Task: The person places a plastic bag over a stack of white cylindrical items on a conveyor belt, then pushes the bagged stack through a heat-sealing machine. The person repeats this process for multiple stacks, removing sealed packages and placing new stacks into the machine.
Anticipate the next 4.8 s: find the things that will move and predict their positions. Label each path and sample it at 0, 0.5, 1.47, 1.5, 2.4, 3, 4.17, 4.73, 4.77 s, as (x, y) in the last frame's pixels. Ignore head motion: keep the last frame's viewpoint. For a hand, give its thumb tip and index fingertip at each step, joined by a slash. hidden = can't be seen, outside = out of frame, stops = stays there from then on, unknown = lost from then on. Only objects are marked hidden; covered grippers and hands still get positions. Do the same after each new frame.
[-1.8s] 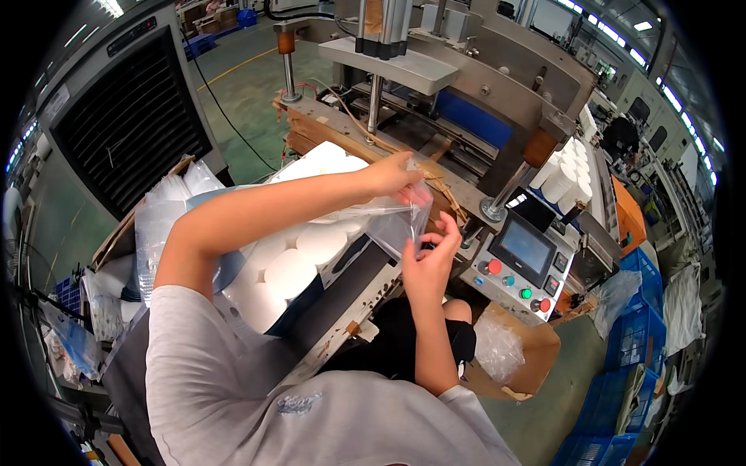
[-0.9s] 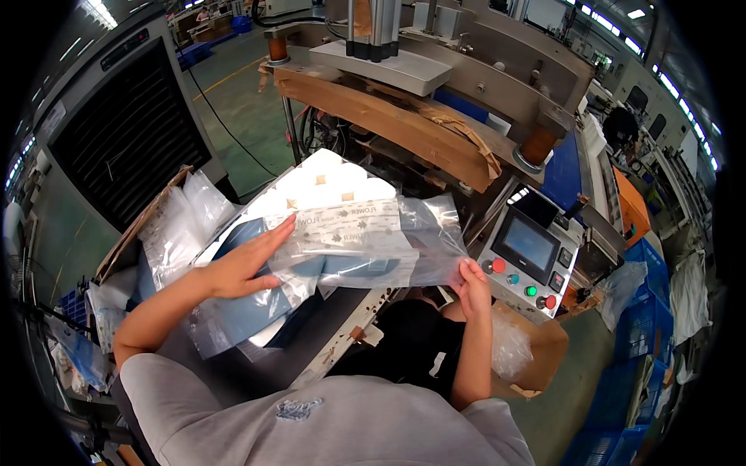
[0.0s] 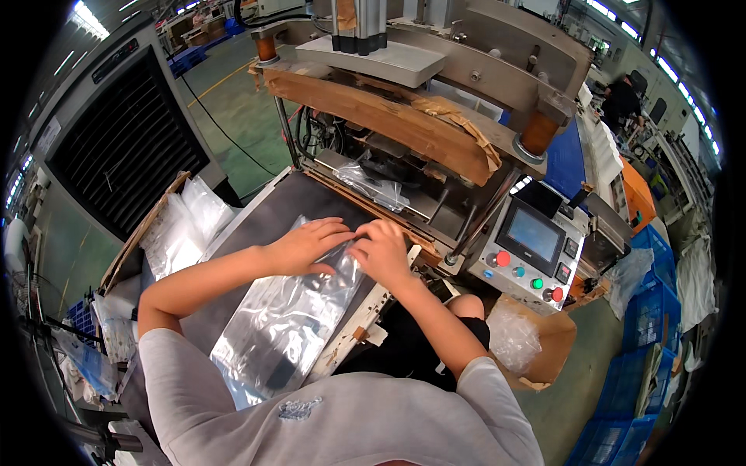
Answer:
clear plastic bag with blue and white print: (286, 317) (321, 266) (337, 222) (337, 222) (344, 225) (349, 227) hidden (287, 265) (288, 262)
clear plastic offcut strip: (373, 186) (373, 186) hidden hidden (410, 222) (514, 336) hidden hidden hidden
left hand: (336, 269)/(351, 240) (317, 171)/(301, 181) (356, 121)/(356, 109) (356, 121)/(356, 109) unknown
right hand: (350, 251)/(358, 249) (423, 217)/(421, 237) (429, 159)/(438, 151) (427, 158)/(437, 149) (437, 223)/(421, 225) (535, 322)/(530, 326) (509, 322)/(507, 329) (486, 307)/(487, 302) (480, 307)/(483, 301)

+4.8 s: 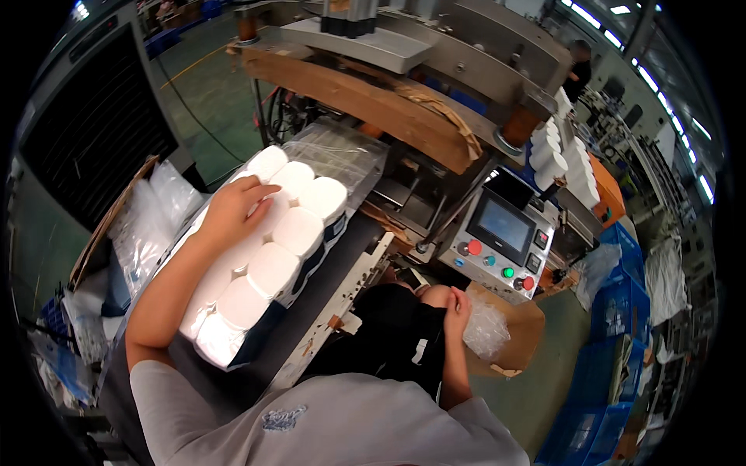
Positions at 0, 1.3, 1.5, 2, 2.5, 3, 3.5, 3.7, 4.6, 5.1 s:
clear plastic bag with blue and white print: (266, 247) (285, 227) (261, 243) (261, 243) (261, 243) (261, 243) (261, 243) (261, 243) (261, 243) hidden
clear plastic bag with blue and white print: hidden hidden hidden hidden (144, 234) (277, 216) (301, 275) (302, 271) (317, 326) (250, 281)
left hand: (270, 205)/(278, 187) (302, 187)/(311, 165) (240, 192)/(248, 179) (137, 271)/(138, 274) (142, 190)/(135, 193) (396, 188)/(388, 168) (281, 274)/(295, 235) (264, 266)/(277, 228) (306, 373)/(347, 341) (250, 235)/(255, 203)
right hand: (452, 297)/(454, 291) (443, 293)/(448, 286) (448, 293)/(452, 286) (439, 282)/(443, 275) (446, 288)/(450, 281) (379, 232)/(409, 197) (411, 283)/(413, 270) (414, 286)/(408, 284) (394, 271)/(393, 277) (356, 246)/(361, 249)

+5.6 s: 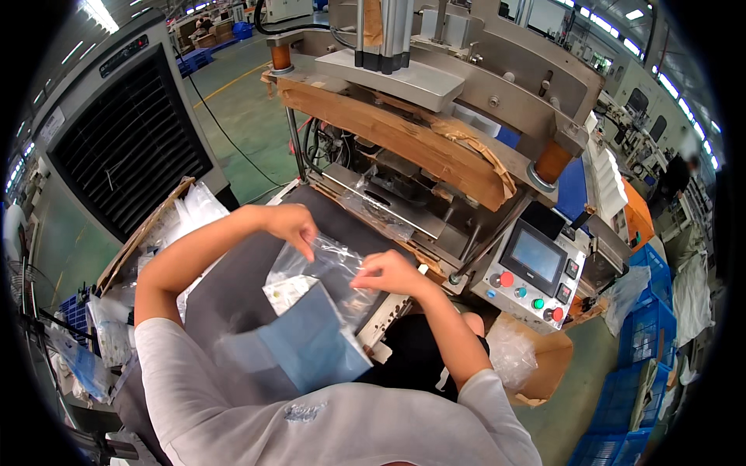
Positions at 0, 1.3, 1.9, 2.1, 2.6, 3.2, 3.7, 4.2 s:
clear plastic bag with blue and white print: (305, 315) (394, 231) (392, 232) (353, 226) (344, 239) (343, 238) (320, 266) (299, 289)
clear plastic offcut strip: (375, 214) hidden hidden hidden (407, 233) (510, 346) (498, 342) hidden
left hand: (307, 260)/(298, 243) (372, 130)/(371, 124) (369, 138)/(370, 128) (380, 212)/(379, 180) (362, 247)/(358, 216) (347, 233)/(339, 201) (361, 222)/(367, 192) (334, 249)/(341, 218)
right hand: (358, 285)/(361, 283) (440, 177)/(448, 169) (410, 229)/(435, 209) (320, 301)/(325, 283) (420, 234)/(407, 238) (518, 334)/(506, 333) (501, 334)/(491, 333) (532, 341)/(526, 341)

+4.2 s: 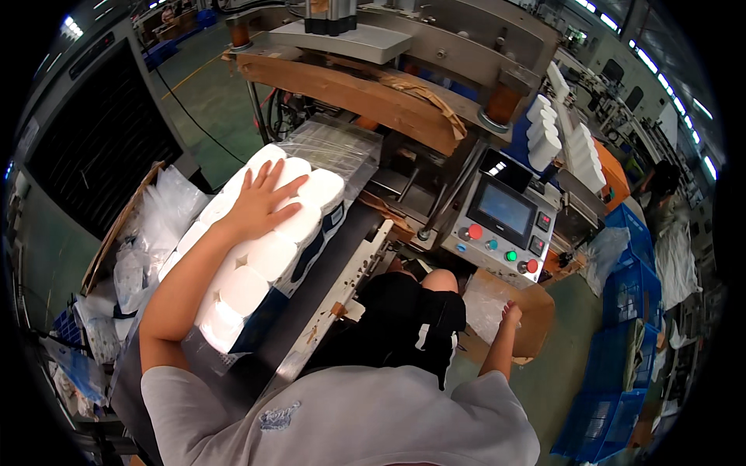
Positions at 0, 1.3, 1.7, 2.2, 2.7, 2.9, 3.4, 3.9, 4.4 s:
clear plastic bag with blue and white print: (262, 245) (250, 231) (254, 227) (252, 247) stops
clear plastic bag with blue and white print: hidden hidden hidden hidden (191, 218) (228, 197) (311, 214) (298, 246) (324, 232)
left hand: (298, 209)/(303, 180) (312, 222)/(308, 184) (325, 192)/(326, 161) (136, 285)/(112, 266) (221, 151)/(232, 130) (321, 176)/(325, 151) (246, 222)/(239, 178) (246, 254)/(248, 217) (276, 231)/(288, 195)
right hand: (513, 299)/(507, 299) (457, 272)/(453, 270) (458, 268)/(456, 266) (454, 266)/(454, 263) (410, 245)/(411, 226) (346, 244)/(367, 190) (453, 261)/(459, 263) (425, 290)/(417, 298) (451, 302)/(439, 292)

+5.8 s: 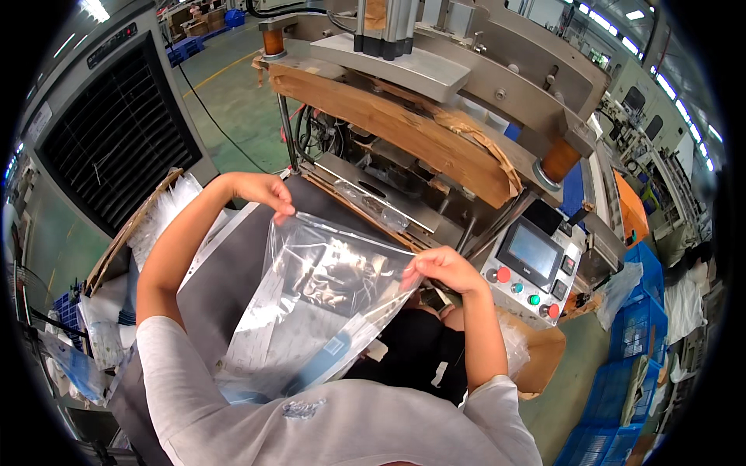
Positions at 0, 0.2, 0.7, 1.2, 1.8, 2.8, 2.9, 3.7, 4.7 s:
clear plastic bag with blue and white print: (309, 315) (313, 269) (353, 233) (352, 218) (358, 211) (360, 207) (361, 207) (329, 237) (289, 289)
clear plastic offcut strip: (373, 205) hidden hidden hidden (406, 230) (493, 335) hidden hidden hidden
left hand: (293, 209)/(279, 217) (311, 150)/(303, 162) (360, 106)/(362, 99) (365, 114)/(367, 105) (370, 213)/(363, 181) unknown
right hand: (416, 266)/(405, 279) (434, 205)/(427, 217) (452, 160)/(456, 158) (437, 162)/(444, 154) (420, 228)/(405, 232) (493, 318)/(496, 319) (484, 317)/(488, 315) (467, 313)/(475, 302) (470, 314)/(477, 305)

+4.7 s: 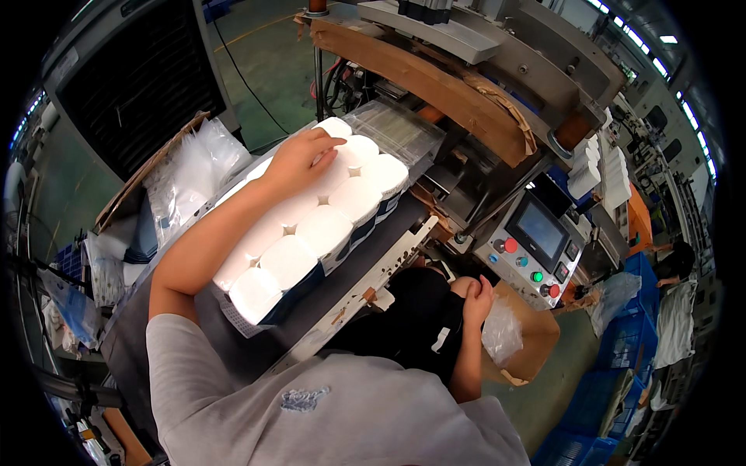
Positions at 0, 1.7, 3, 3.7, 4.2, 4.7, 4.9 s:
clear plastic bag with blue and white print: (309, 221) (316, 207) (316, 207) (316, 207) (316, 207) (316, 207) hidden
clear plastic bag with blue and white print: hidden (184, 189) (328, 187) (370, 232) (384, 194) (339, 220) (289, 255)
left hand: (331, 157)/(344, 144) (171, 176)/(172, 168) (438, 174)/(436, 156) (339, 207)/(368, 189) (391, 180)/(414, 158) (321, 228)/(328, 199) (364, 232)/(382, 203)
right hand: (474, 283)/(482, 276) (476, 277)/(480, 271) (437, 207)/(456, 193) (482, 287)/(474, 288) (497, 259)/(482, 253) (445, 221)/(433, 226) (393, 224)/(385, 228)

